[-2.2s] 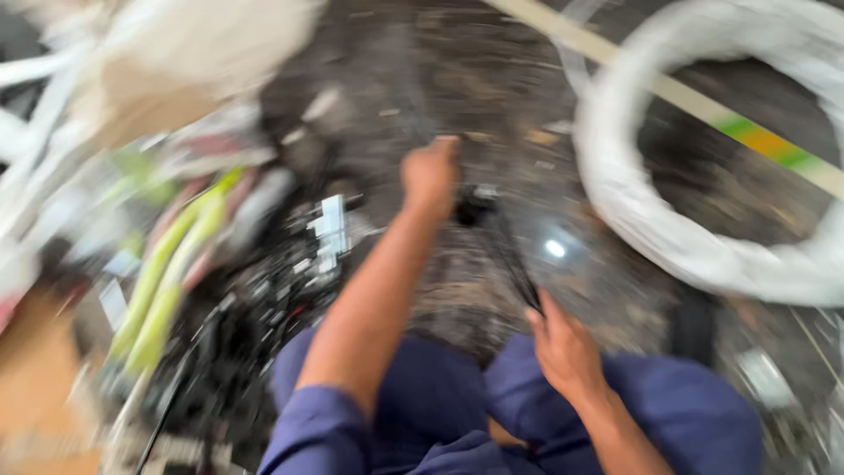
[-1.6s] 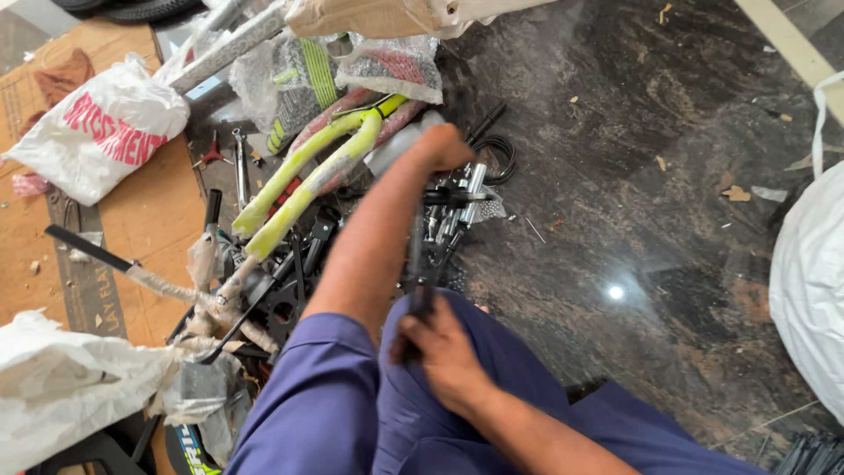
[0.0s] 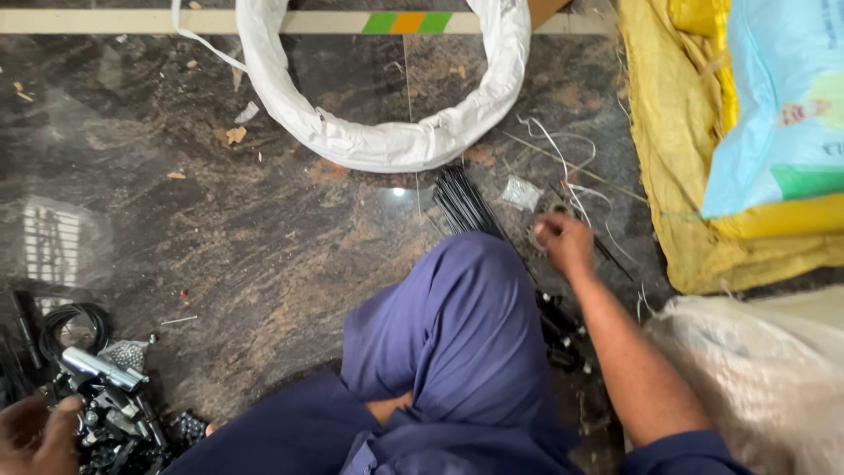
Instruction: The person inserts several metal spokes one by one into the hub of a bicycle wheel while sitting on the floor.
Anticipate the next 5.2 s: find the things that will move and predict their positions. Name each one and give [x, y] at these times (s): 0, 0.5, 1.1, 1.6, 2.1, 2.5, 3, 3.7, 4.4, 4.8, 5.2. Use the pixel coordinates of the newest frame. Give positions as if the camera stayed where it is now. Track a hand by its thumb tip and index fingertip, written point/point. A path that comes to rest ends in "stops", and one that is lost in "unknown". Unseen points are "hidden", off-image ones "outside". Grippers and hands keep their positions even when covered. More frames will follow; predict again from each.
black bicycle wheel hub: [551, 314] [555, 314] [558, 314] [593, 272] [222, 350] [191, 346] [173, 356] [185, 355] [170, 338] [181, 342] [162, 354]
bunch of black spokes: hidden hidden hidden hidden hidden hidden hidden [531, 137] [309, 268] [317, 265] [299, 243]
left hand: [68, 404]/[31, 419] [198, 375]/[177, 375] [201, 377]/[181, 374] [278, 345]/[266, 327] [237, 331]/[215, 302] [191, 322]/[208, 304] [181, 322]/[182, 311] [189, 323]/[187, 315] [189, 309]/[182, 301] [191, 308]/[180, 300] [194, 321]/[182, 307]
right hand: [537, 228]/[537, 219] [496, 229]/[505, 219] [557, 335]/[563, 290] [578, 280]/[588, 244] [493, 209]/[499, 205] [489, 217]/[497, 214] [541, 223]/[551, 225] [534, 119]/[535, 103] [306, 272]/[305, 274] [308, 278]/[311, 279] [268, 257]/[274, 252]

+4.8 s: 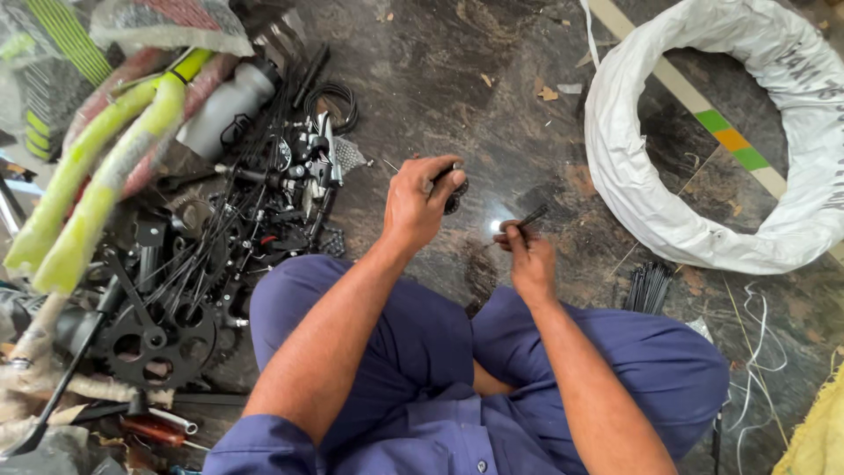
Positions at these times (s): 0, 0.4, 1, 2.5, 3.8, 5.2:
black bicycle wheel hub: [451, 191] [462, 193] [464, 198] [490, 205] [498, 224] [505, 230]
bunch of black spokes: [524, 223] [625, 216] [602, 192] [527, 242] [613, 250] [597, 261]
left hand: [461, 172]/[455, 158] [476, 187]/[476, 169] [479, 190]/[479, 175] [506, 196]/[510, 177] [516, 212]/[519, 192] [524, 218]/[525, 199]
right hand: [510, 225]/[503, 226] [595, 203]/[584, 200] [582, 175]/[550, 182] [505, 244]/[494, 245] [596, 241]/[581, 231] [563, 243]/[555, 228]

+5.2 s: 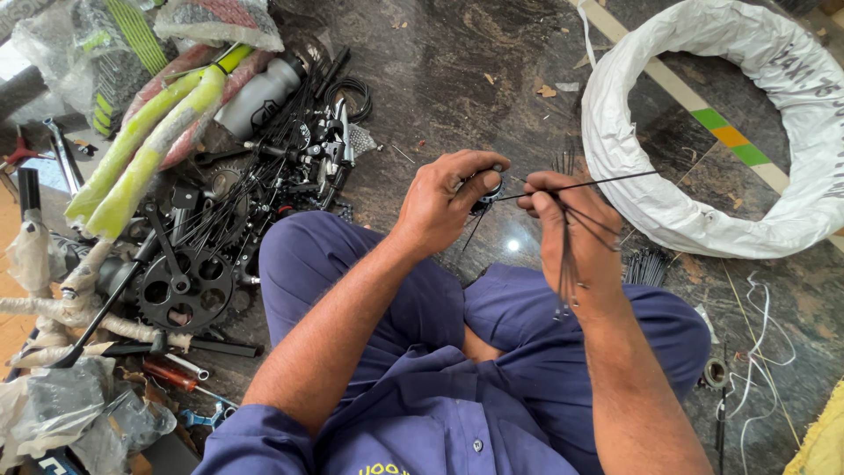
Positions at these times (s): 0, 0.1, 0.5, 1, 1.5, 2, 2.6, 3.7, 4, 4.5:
bunch of black spokes: [567, 211] [574, 212] [553, 214] [611, 199] [570, 214] [601, 195] [569, 196] [608, 187] [567, 202] [612, 185]
right hand: [534, 194]/[527, 182] [543, 190]/[535, 179] [533, 194]/[525, 184] [583, 172]/[556, 178] [536, 187]/[531, 185] [569, 169]/[547, 166] [546, 172]/[531, 167] [575, 162]/[557, 161] [544, 175]/[536, 171] [570, 169]/[562, 153]

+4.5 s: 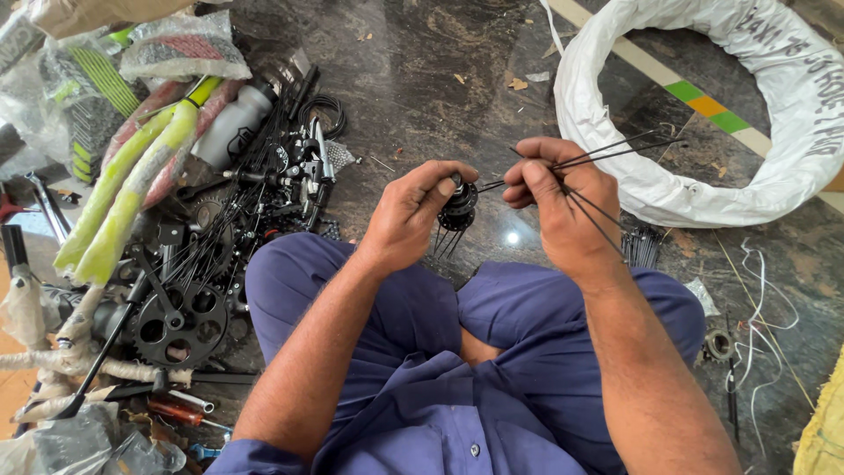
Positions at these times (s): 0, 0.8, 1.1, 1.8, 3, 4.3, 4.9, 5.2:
black bicycle wheel hub: [456, 205] [458, 206] [457, 203] [442, 188] [440, 189] [446, 195] [468, 179] [486, 179]
bunch of black spokes: [574, 174] [534, 198] [579, 180] [562, 191] [576, 168] [448, 230] [473, 213] [506, 206]
left hand: [454, 181]/[469, 173] [457, 186]/[471, 177] [458, 180]/[471, 170] [461, 169]/[457, 153] [466, 173]/[458, 159] [464, 175]/[460, 160] [466, 167]/[467, 147] [478, 162]/[481, 144]
right hand: [532, 164]/[523, 149] [516, 181]/[505, 155] [547, 160]/[539, 152] [530, 181]/[520, 165] [540, 162]/[518, 161] [489, 191]/[508, 161] [668, 336]/[675, 336] [642, 319]/[648, 324]

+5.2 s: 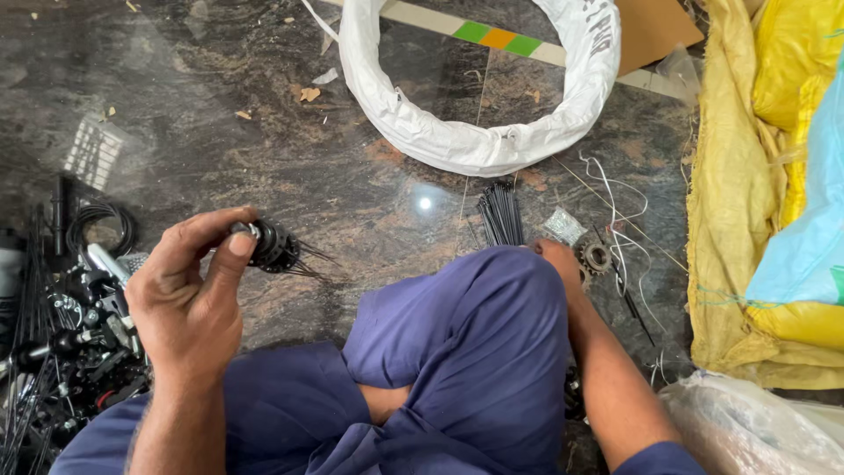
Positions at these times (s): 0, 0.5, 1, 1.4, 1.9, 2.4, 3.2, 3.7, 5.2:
black bicycle wheel hub: [268, 245] [245, 227] [235, 238] [228, 246] [237, 245] [238, 243] [232, 254] [239, 253] [250, 256]
bunch of black spokes: [307, 261] [281, 247] [255, 271] [253, 267] [260, 277] [251, 283] [238, 292] [241, 294] [251, 291]
bunch of black spokes: hidden hidden [562, 203] [678, 134] [659, 174] [556, 187] [407, 207] [373, 186] [350, 176]
left hand: [246, 234]/[240, 213] [234, 223]/[222, 201] [231, 230]/[218, 208] [229, 234]/[216, 210] [237, 232]/[224, 209] [238, 232]/[225, 209] [242, 242]/[232, 219] [249, 244]/[238, 221] [249, 243]/[251, 222]
right hand: [525, 252]/[532, 251] [526, 252]/[535, 251] [560, 232]/[556, 229] [644, 157]/[647, 140] [597, 210]/[600, 200] [516, 234]/[505, 234] [342, 220]/[339, 205] [300, 185]/[306, 192] [276, 169]/[288, 185]

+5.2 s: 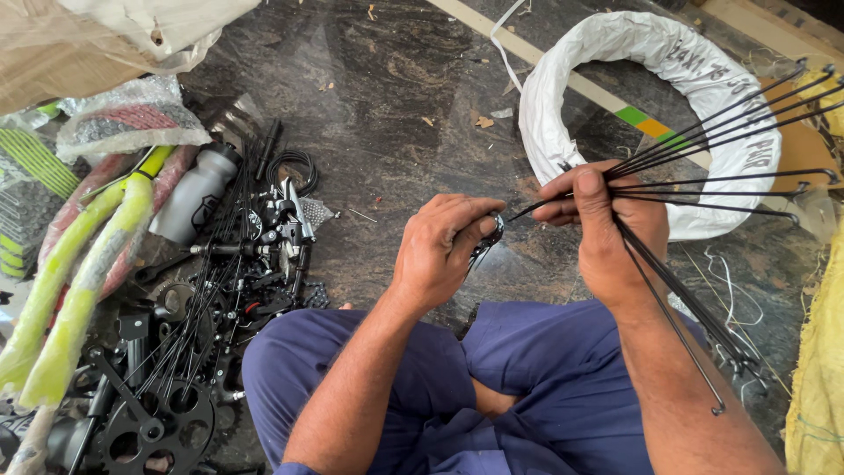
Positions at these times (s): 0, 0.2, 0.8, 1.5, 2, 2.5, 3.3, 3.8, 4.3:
black bicycle wheel hub: [487, 231] [487, 230] [483, 230] [482, 228] [483, 230] [476, 228] [478, 229] [475, 235] [469, 234]
bunch of black spokes: [475, 260] [480, 258] [475, 264] [471, 263] [473, 267] [466, 267] [473, 265] [465, 270] [457, 276]
bunch of black spokes: [646, 195] [634, 198] [636, 201] [604, 232] [588, 227] [607, 227] [613, 243] [618, 200] [633, 200]
left hand: [494, 220]/[499, 204] [495, 221]/[499, 203] [488, 215]/[495, 200] [484, 214]/[491, 200] [482, 217]/[493, 201] [474, 212]/[488, 202] [477, 214]/[490, 204] [471, 215]/[487, 211] [464, 213]/[481, 211]
right hand: [588, 171]/[561, 185] [577, 174]/[554, 187] [581, 175]/[554, 188] [551, 188]/[534, 197] [542, 187]/[521, 195] [561, 186]/[540, 186] [557, 186]/[534, 191] [556, 203]/[553, 189] [555, 186]/[542, 181]

